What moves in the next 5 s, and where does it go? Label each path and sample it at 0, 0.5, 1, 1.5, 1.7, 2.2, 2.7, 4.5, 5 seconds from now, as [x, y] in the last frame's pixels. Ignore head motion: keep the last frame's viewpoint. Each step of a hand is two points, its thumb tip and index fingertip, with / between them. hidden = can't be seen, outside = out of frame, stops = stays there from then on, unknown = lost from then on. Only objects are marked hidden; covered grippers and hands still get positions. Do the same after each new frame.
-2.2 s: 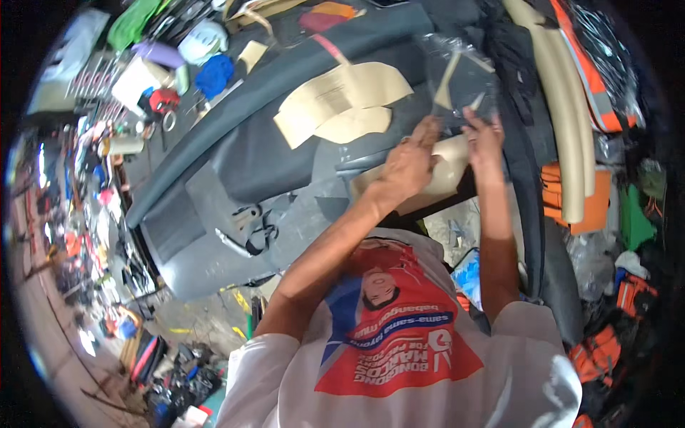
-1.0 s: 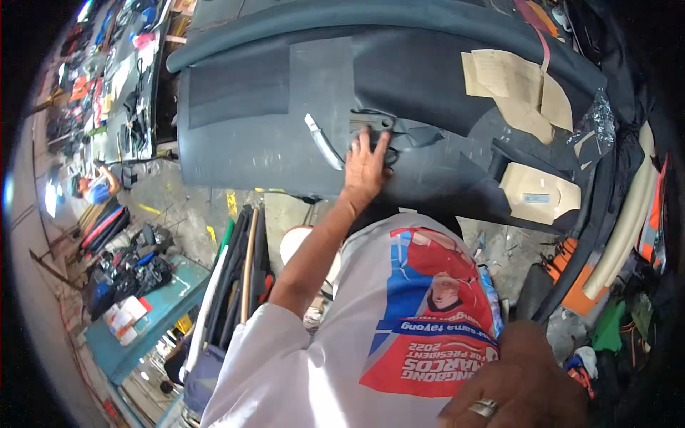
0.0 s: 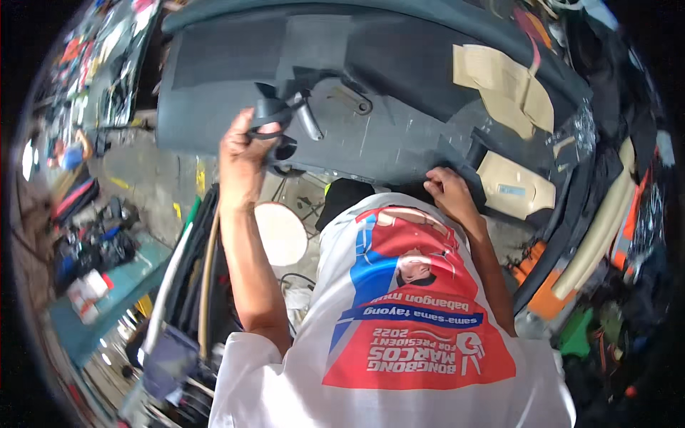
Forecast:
bunch of black material scraps: [274, 116] [277, 321] hidden hidden hidden hidden hidden hidden hidden
small black material offcut: hidden hidden hidden hidden hidden [396, 115] [358, 165] [297, 316] hidden
left hand: [279, 136]/[281, 110] [301, 288]/[290, 281] [303, 347]/[302, 344] [298, 291]/[292, 284] [311, 245]/[304, 234] [297, 193]/[295, 181] [286, 109]/[298, 97] [377, 163]/[393, 166] [329, 166]/[336, 157]
right hand: [430, 180]/[433, 173] [440, 188]/[434, 172] [386, 195]/[377, 179] [408, 216]/[409, 203] [399, 173]/[398, 164] [386, 115]/[395, 109] [358, 169]/[363, 169] [295, 320]/[292, 323] [404, 284]/[406, 286]

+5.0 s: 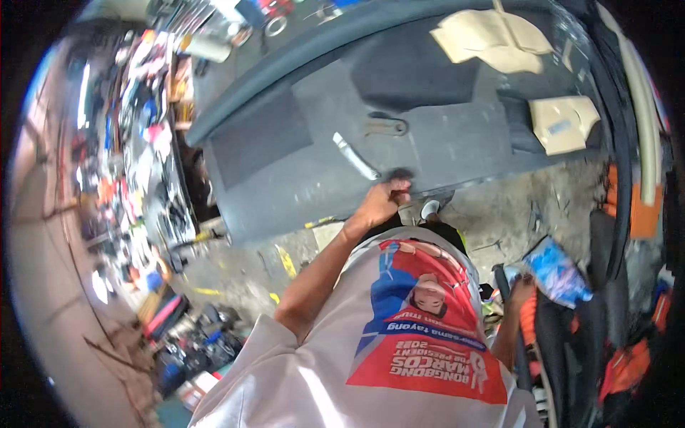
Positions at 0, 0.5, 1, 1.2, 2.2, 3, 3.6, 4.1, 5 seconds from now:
silver utility knife: [355, 157] [351, 154] [370, 176] [416, 184] [544, 144] [514, 104] [521, 65] [515, 52] [510, 63]
flat slotted metal weight: [385, 127] [385, 127] [385, 127] [385, 127] [385, 127] [385, 127] [394, 143] [404, 154] [402, 159]
left hand: [398, 197]/[400, 187] [315, 191]/[312, 183] [296, 176]/[287, 157] [294, 175]/[287, 154] [343, 198]/[326, 178] [373, 148]/[365, 121] [388, 159]/[388, 139] [394, 165]/[389, 155] [380, 166]/[383, 157]
right hand: [515, 271]/[518, 272] [354, 172]/[365, 156] [378, 189]/[390, 178] [411, 193]/[425, 186] [535, 146]/[545, 142] [505, 102]/[512, 104] [508, 62]/[508, 65] [502, 41]/[505, 47] [495, 58]/[493, 63]

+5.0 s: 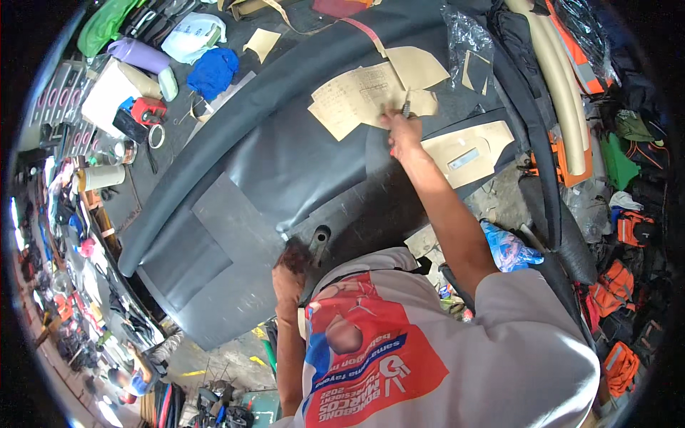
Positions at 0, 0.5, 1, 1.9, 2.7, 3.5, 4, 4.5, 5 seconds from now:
silver utility knife: [406, 109] [416, 103] [404, 121] [421, 100] [408, 117] [399, 162] [354, 225] [328, 231] [262, 234]
flat slotted metal weight: [319, 244] [319, 244] [319, 244] [319, 244] [319, 244] [319, 244] [322, 245] [319, 239] [248, 242]
stack of tan cardboard patterns: [375, 91] [377, 91] [372, 94] [399, 55] [390, 70] [369, 92] stops
left hand: [298, 262]/[299, 250] [295, 263]/[293, 251] [290, 267]/[288, 251] [287, 260]/[284, 250] [291, 269]/[286, 258] [300, 267]/[287, 255] [310, 270]/[301, 256] [272, 284]/[260, 273] [224, 289]/[210, 281]
right hand: [387, 107]/[386, 113] [409, 85]/[411, 90] [389, 99]/[392, 105] [418, 71]/[423, 75] [406, 85]/[408, 89] [382, 174]/[382, 168] [348, 232]/[353, 220] [316, 240]/[327, 228] [256, 236]/[272, 233]

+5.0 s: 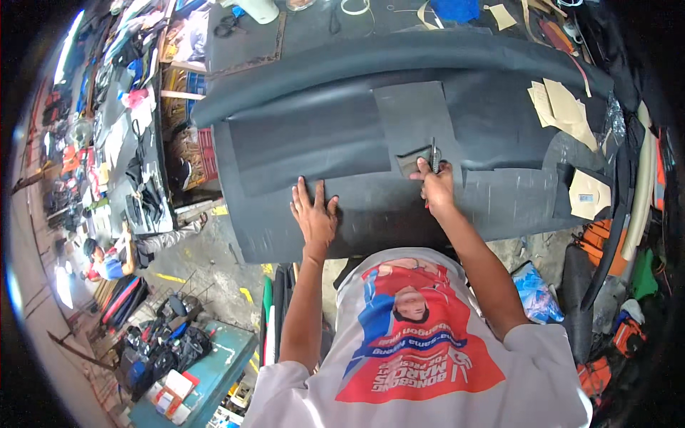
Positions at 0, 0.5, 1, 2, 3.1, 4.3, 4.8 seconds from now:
silver utility knife: [435, 160] [443, 193] stops
stack of tan cardboard patterns: [562, 111] [562, 111] [562, 111] [554, 117] [514, 152] [484, 174] [484, 161]
left hand: [335, 198]/[321, 181] [325, 196]/[311, 178] [317, 196]/[305, 184] [539, 109]/[523, 80] [499, 163]/[496, 149] [480, 188]/[469, 162] [480, 176]/[466, 146]
right hand: [420, 159]/[430, 167] [434, 203]/[448, 196] [541, 142]/[533, 148] [553, 127]/[553, 126] [553, 161]/[556, 159] [492, 184]/[493, 166] [493, 170]/[496, 154]

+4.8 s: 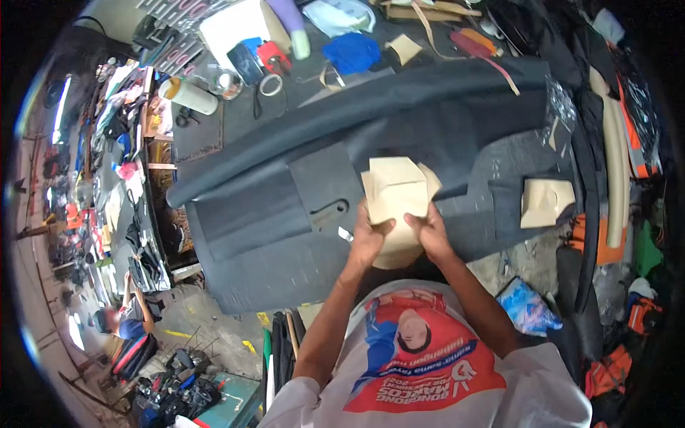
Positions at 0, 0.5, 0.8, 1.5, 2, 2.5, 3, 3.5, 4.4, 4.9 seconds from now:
clear plastic bag with cardboard bits: [558, 116] [558, 116] [558, 116] [558, 116] [558, 116] [557, 120] [531, 128] [437, 161] [408, 181] [342, 25]
stack of tan cardboard patterns: [397, 203] [325, 125] [315, 59] stops
small tan cardboard piece: [404, 48] [404, 48] [397, 57] [410, 59] [430, 65] [416, 125] [432, 177] [418, 190] [395, 213] hidden
left hand: [392, 220]/[375, 195] [322, 129]/[308, 108] [311, 62]/[298, 41] [347, 84]/[339, 65] [418, 59]/[409, 40] [420, 120]/[421, 121] [427, 174]/[414, 153] [413, 222]/[416, 214] [398, 239]/[396, 215] [317, 256]/[309, 243]
right hand: [405, 211]/[411, 193] [421, 57]/[424, 54] [401, 54]/[406, 39] [412, 54]/[414, 45] [425, 59]/[426, 56] [542, 154]/[545, 149] [540, 144]/[540, 129] [430, 214]/[416, 198] [408, 201]/[399, 194] [343, 58]/[347, 64]

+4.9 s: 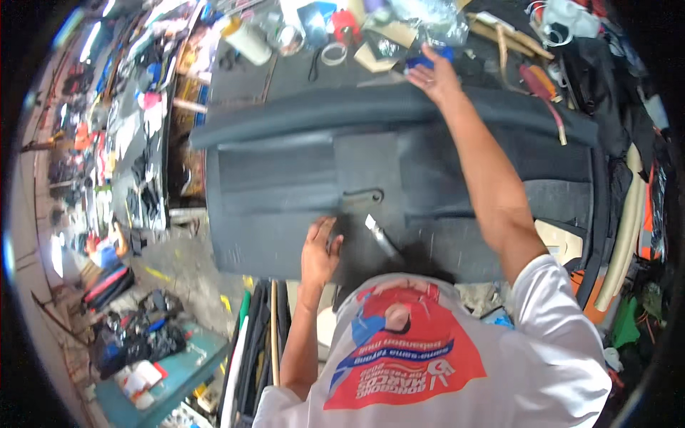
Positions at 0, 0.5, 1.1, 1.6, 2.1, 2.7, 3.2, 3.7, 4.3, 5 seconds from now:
clear plastic bag with cardboard bits: [428, 21] [419, 27] [408, 33] stops
silver utility knife: [383, 240] [379, 238] [402, 243] [410, 248] stops
flat slotted metal weight: [363, 200] [363, 200] [368, 191] [359, 230] stops
pink and tan measuring tape: [541, 94] [541, 94] [541, 94] [541, 94] [541, 94] [517, 95] [504, 40] stops
large roll of dark gray sheet material: [391, 104] [391, 104] [391, 104] [391, 104] [416, 104] [422, 117] [423, 121] [430, 144] [419, 148] [412, 148]
left hand: [340, 238]/[336, 223] [343, 260]/[344, 247] [361, 209]/[368, 185] [350, 215]/[353, 192] [339, 127]/[338, 88] [337, 130]/[332, 94] [334, 137]/[321, 103] [345, 184]/[329, 148] [268, 158]/[287, 160] [171, 220]/[182, 190]
right hand: [421, 53]/[420, 59] [382, 259]/[391, 240] [399, 262]/[410, 250] [441, 216]/[445, 223] [464, 203]/[462, 222] [544, 103]/[549, 112] [491, 56]/[525, 55] [467, 131]/[482, 160] [463, 123]/[485, 150] [531, 150]/[506, 119]

